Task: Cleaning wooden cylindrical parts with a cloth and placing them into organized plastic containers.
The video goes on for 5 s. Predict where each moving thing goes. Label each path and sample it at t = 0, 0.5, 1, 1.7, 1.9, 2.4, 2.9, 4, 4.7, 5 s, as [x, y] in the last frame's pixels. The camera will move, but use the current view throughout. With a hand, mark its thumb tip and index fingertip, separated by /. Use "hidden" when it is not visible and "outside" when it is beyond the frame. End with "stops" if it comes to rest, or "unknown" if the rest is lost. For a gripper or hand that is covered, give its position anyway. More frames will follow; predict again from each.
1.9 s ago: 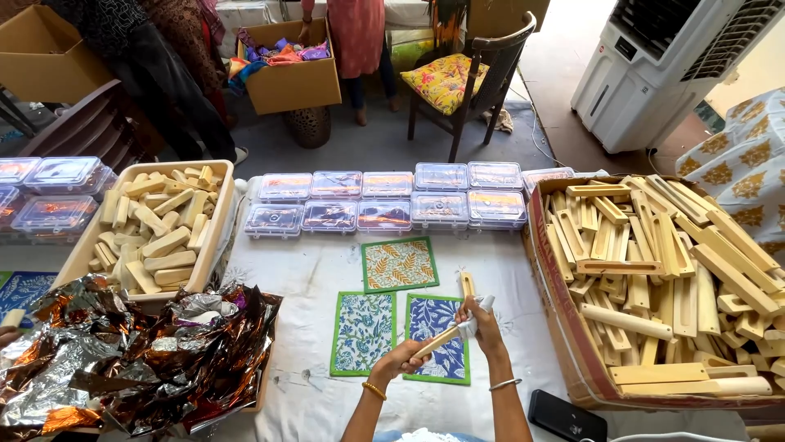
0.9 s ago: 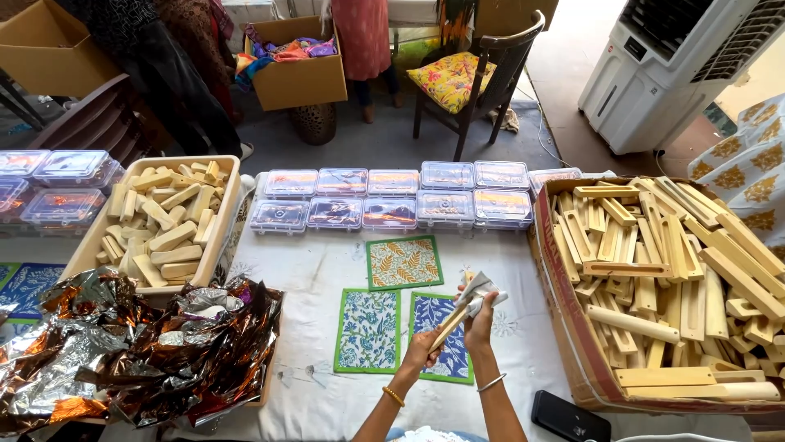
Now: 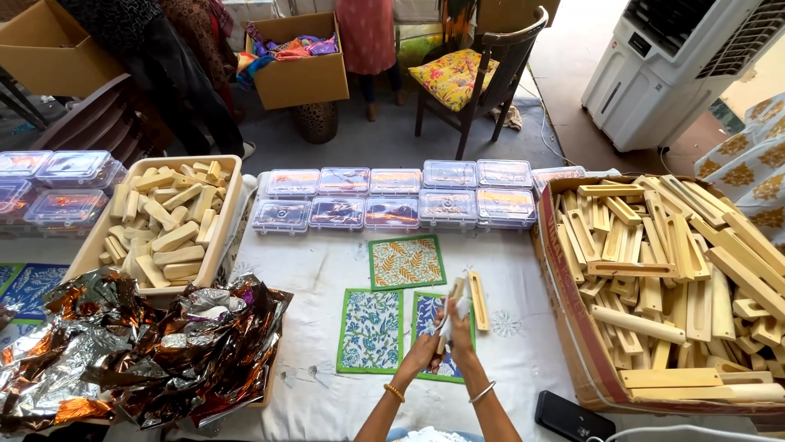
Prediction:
slotted wooden cylindrical piece: [448, 317] [442, 315] [448, 306] [451, 326] [454, 307] [450, 316] [451, 334] [451, 317] [454, 316] [450, 332]
small white cloth: [455, 312] [447, 316] [453, 313] [471, 312] [449, 321] [451, 318] [478, 317] [446, 328] [448, 328] [478, 318]
left hand: [440, 328]/[443, 356] [434, 330]/[440, 353] [448, 330]/[443, 346] [437, 326]/[441, 351] [435, 325]/[442, 351] [445, 342]/[434, 351] [438, 346]/[440, 369] [434, 333]/[441, 356] [431, 329]/[443, 348] [441, 348]/[439, 362]
right hand: [454, 299]/[442, 301] [441, 301]/[437, 305] [451, 300]/[443, 308] [478, 290]/[468, 297] [451, 298]/[447, 305] [449, 300]/[448, 299] [477, 296]/[473, 301] [451, 303]/[448, 313] [451, 304]/[450, 312] [483, 296]/[478, 306]

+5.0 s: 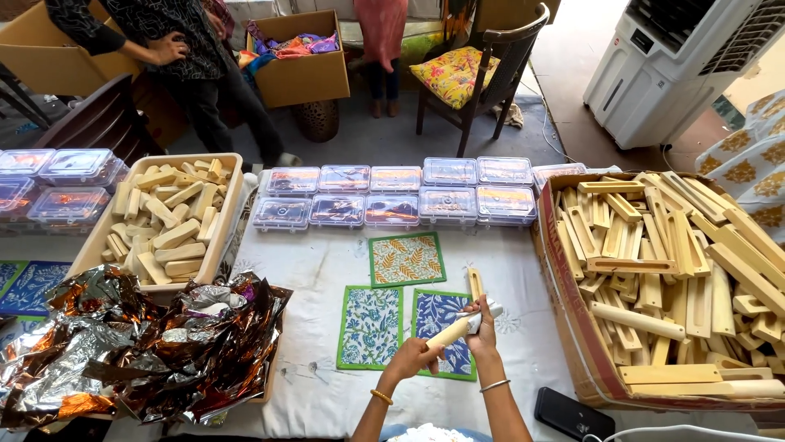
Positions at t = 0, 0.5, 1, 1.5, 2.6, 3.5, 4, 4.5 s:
slotted wooden cylindrical piece: [453, 331] [452, 312] [455, 330] [450, 333] [430, 336] [446, 334] [452, 335] [449, 328]
small white cloth: [481, 317] [450, 322] [481, 317] [474, 317] [459, 336] [479, 323] [474, 311] [469, 304]
left hand: [443, 347]/[441, 361] [448, 341]/[433, 346] [429, 330]/[441, 353] [431, 333]/[442, 357] [418, 334]/[400, 323] [439, 327]/[427, 334] [440, 332]/[446, 353] [435, 330]/[445, 342]
right hand: [485, 295]/[480, 305] [449, 299]/[449, 310] [493, 296]/[483, 305] [469, 298]/[468, 305] [446, 342]/[446, 345] [467, 308]/[471, 322] [464, 299]/[459, 304] [463, 289]/[458, 294]

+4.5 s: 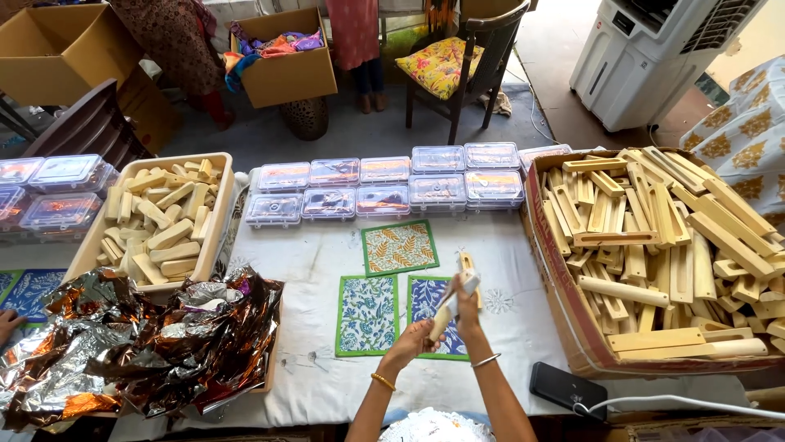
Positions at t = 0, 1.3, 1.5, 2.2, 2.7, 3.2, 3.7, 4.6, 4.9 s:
small white cloth: [462, 290] [464, 296] [464, 300] [443, 320] [476, 302] [468, 300] [466, 296] [469, 313] [481, 315]
left hand: [430, 317]/[440, 329] [433, 324]/[429, 323] [430, 323]/[421, 312] [436, 329]/[433, 319] [429, 333]/[437, 339] [422, 331]/[432, 337] [423, 330]/[426, 330] [440, 338]/[428, 320] [419, 330]/[417, 323]
right hand: [456, 275]/[451, 281] [462, 279]/[458, 284] [459, 283]/[457, 286] [456, 297]/[453, 302] [478, 285]/[470, 292] [457, 285]/[454, 293] [455, 284]/[453, 288] [464, 299]/[460, 301] [473, 314]/[493, 308]

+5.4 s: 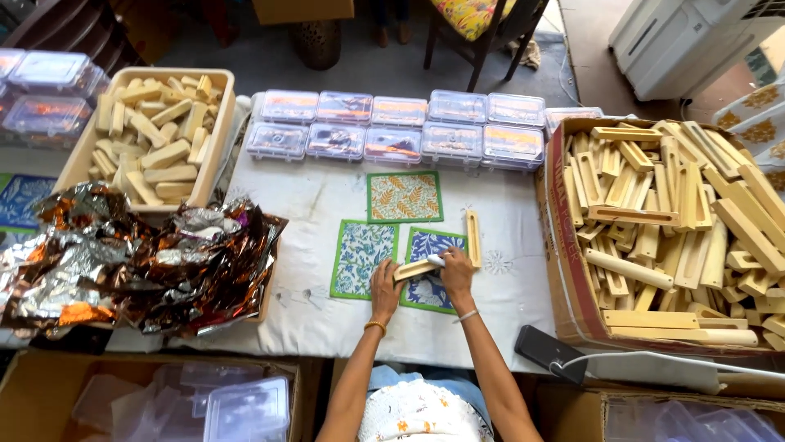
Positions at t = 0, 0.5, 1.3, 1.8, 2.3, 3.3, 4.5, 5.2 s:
small white cloth: [437, 260] [411, 263] [398, 271] [404, 268] [427, 261] [429, 263] [420, 265] [420, 269]
right hand: [445, 263]/[441, 256] [413, 268]/[416, 259] [404, 277]/[402, 267] [411, 268]/[408, 261] [414, 269]/[409, 263] [421, 269]/[423, 265] [416, 268]/[417, 266] [417, 271]/[416, 268]

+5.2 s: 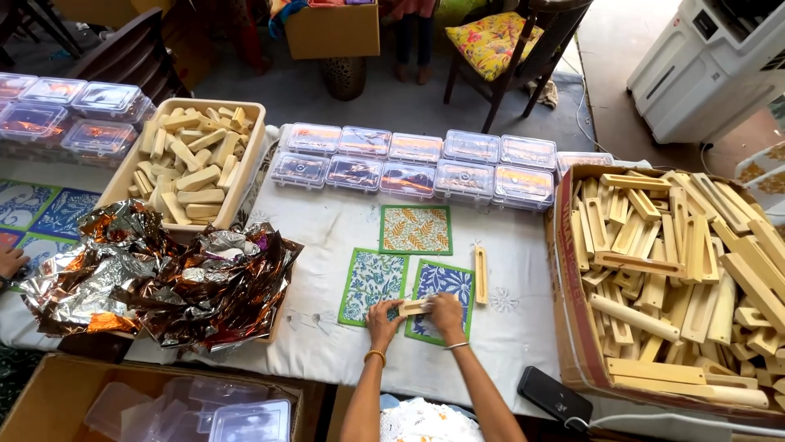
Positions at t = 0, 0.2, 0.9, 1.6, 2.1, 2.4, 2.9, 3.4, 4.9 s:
small white cloth: [430, 303] [451, 302] [452, 301] [447, 302] [420, 306] [449, 300] [448, 296] [434, 296] [437, 293]
right hand: [427, 305]/[427, 302] [446, 302]/[449, 297] [445, 300]/[448, 297] [450, 302]/[448, 297] [423, 303]/[421, 299] [443, 301]/[444, 301] [435, 299]/[437, 301] [421, 301]/[423, 299] [425, 301]/[427, 296]

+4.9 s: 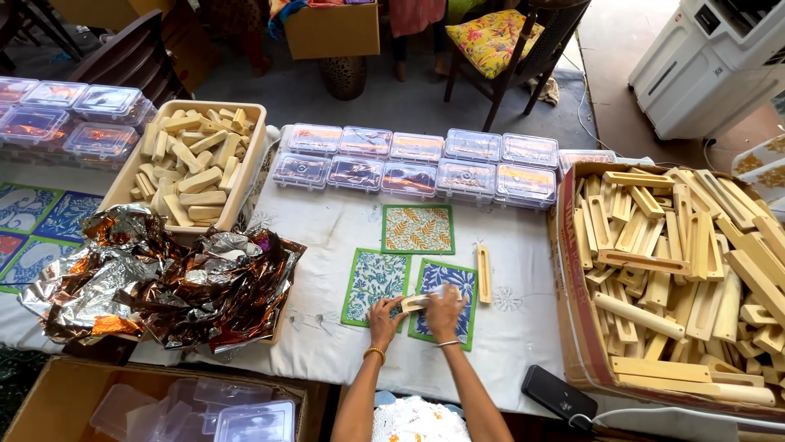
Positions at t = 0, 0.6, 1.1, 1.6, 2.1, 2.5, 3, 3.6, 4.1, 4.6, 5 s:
small white cloth: [439, 293] [452, 293] [423, 300] [447, 293] [455, 292] [419, 298] [431, 297] [454, 291] [445, 293] [424, 296] [444, 296]
right hand: [427, 301]/[429, 296] [437, 299]/[439, 294] [421, 303]/[423, 299] [425, 306]/[429, 285] [435, 301]/[438, 282] [401, 315]/[403, 291] [408, 310]/[417, 287] [423, 298]/[437, 278] [426, 305]/[427, 285] [410, 313]/[412, 289] [423, 304]/[429, 283]

